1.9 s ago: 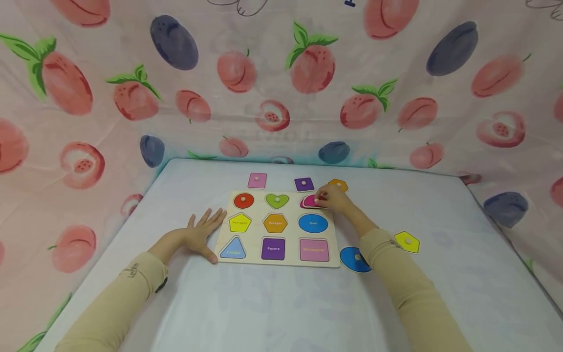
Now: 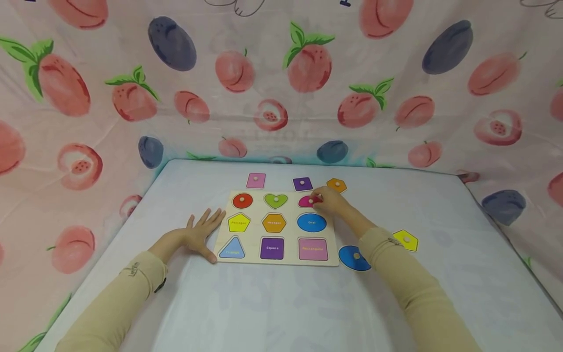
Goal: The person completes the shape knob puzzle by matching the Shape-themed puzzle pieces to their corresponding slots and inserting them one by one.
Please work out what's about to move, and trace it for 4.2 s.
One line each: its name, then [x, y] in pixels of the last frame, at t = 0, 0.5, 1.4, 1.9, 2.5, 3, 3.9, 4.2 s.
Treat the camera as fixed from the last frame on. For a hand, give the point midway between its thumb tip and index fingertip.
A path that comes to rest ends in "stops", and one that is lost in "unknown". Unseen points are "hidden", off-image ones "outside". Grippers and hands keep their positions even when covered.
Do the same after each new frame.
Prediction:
right hand: [313, 202] [318, 201] [336, 213] [347, 226] [380, 236] [399, 242] [407, 244] [405, 241]

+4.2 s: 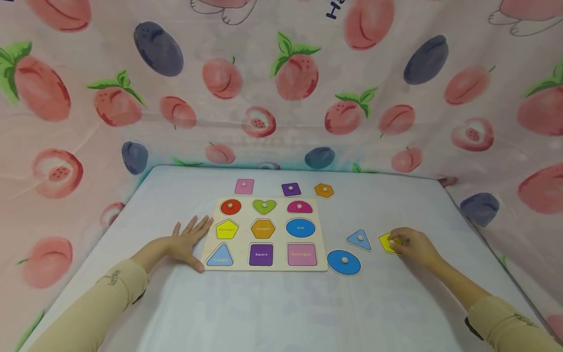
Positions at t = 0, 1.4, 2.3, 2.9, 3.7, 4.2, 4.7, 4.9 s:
yellow pentagon puzzle piece: [392, 242] [377, 234] [348, 223] [324, 217] [292, 209] [265, 213] [240, 215] [235, 217]
right hand: [390, 242] [376, 232] [347, 221] [323, 216] [292, 208] [266, 212] [240, 214] [235, 216]

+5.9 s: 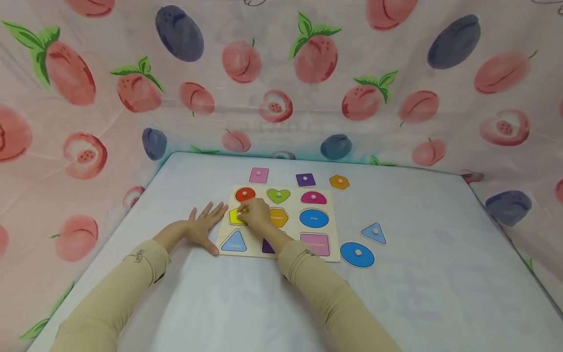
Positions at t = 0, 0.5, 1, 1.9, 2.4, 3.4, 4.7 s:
right hand: [239, 213] [239, 214] [240, 215] [260, 211] [277, 198] [316, 177] [339, 175]

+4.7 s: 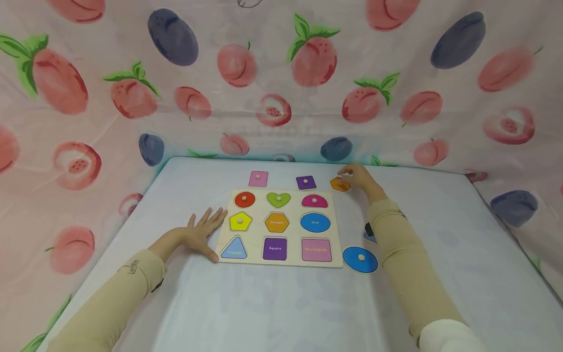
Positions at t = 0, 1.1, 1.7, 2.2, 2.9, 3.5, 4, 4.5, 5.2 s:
orange hexagon puzzle piece: [340, 184] [340, 184] [338, 183] [338, 177] [341, 180] [334, 183] [326, 188] [310, 199] [286, 209]
right hand: [339, 177] [340, 182] [340, 180] [340, 175] [342, 177] [335, 182] [327, 187] [312, 197] [288, 207]

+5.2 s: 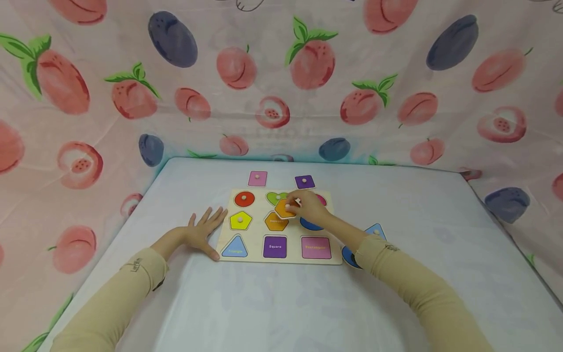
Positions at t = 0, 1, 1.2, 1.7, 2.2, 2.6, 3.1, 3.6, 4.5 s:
orange hexagon puzzle piece: [286, 208] [276, 220] stops
right hand: [287, 207] [275, 219] [274, 220] [276, 220] [276, 220] [281, 218] [293, 216] [305, 218] [335, 238]

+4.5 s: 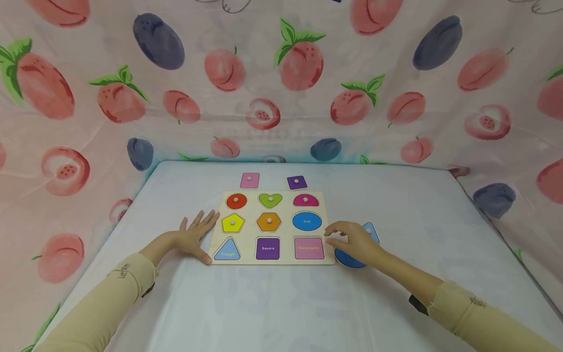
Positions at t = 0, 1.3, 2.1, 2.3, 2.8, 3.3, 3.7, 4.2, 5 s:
blue oval puzzle piece: [350, 257] [350, 257] [350, 256] [351, 255] [351, 250] [340, 242] [328, 234] [318, 227] [307, 221]
right hand: [327, 238] [348, 251] [350, 253] [351, 252] [351, 249] [341, 241] [330, 233] [318, 224] [308, 219]

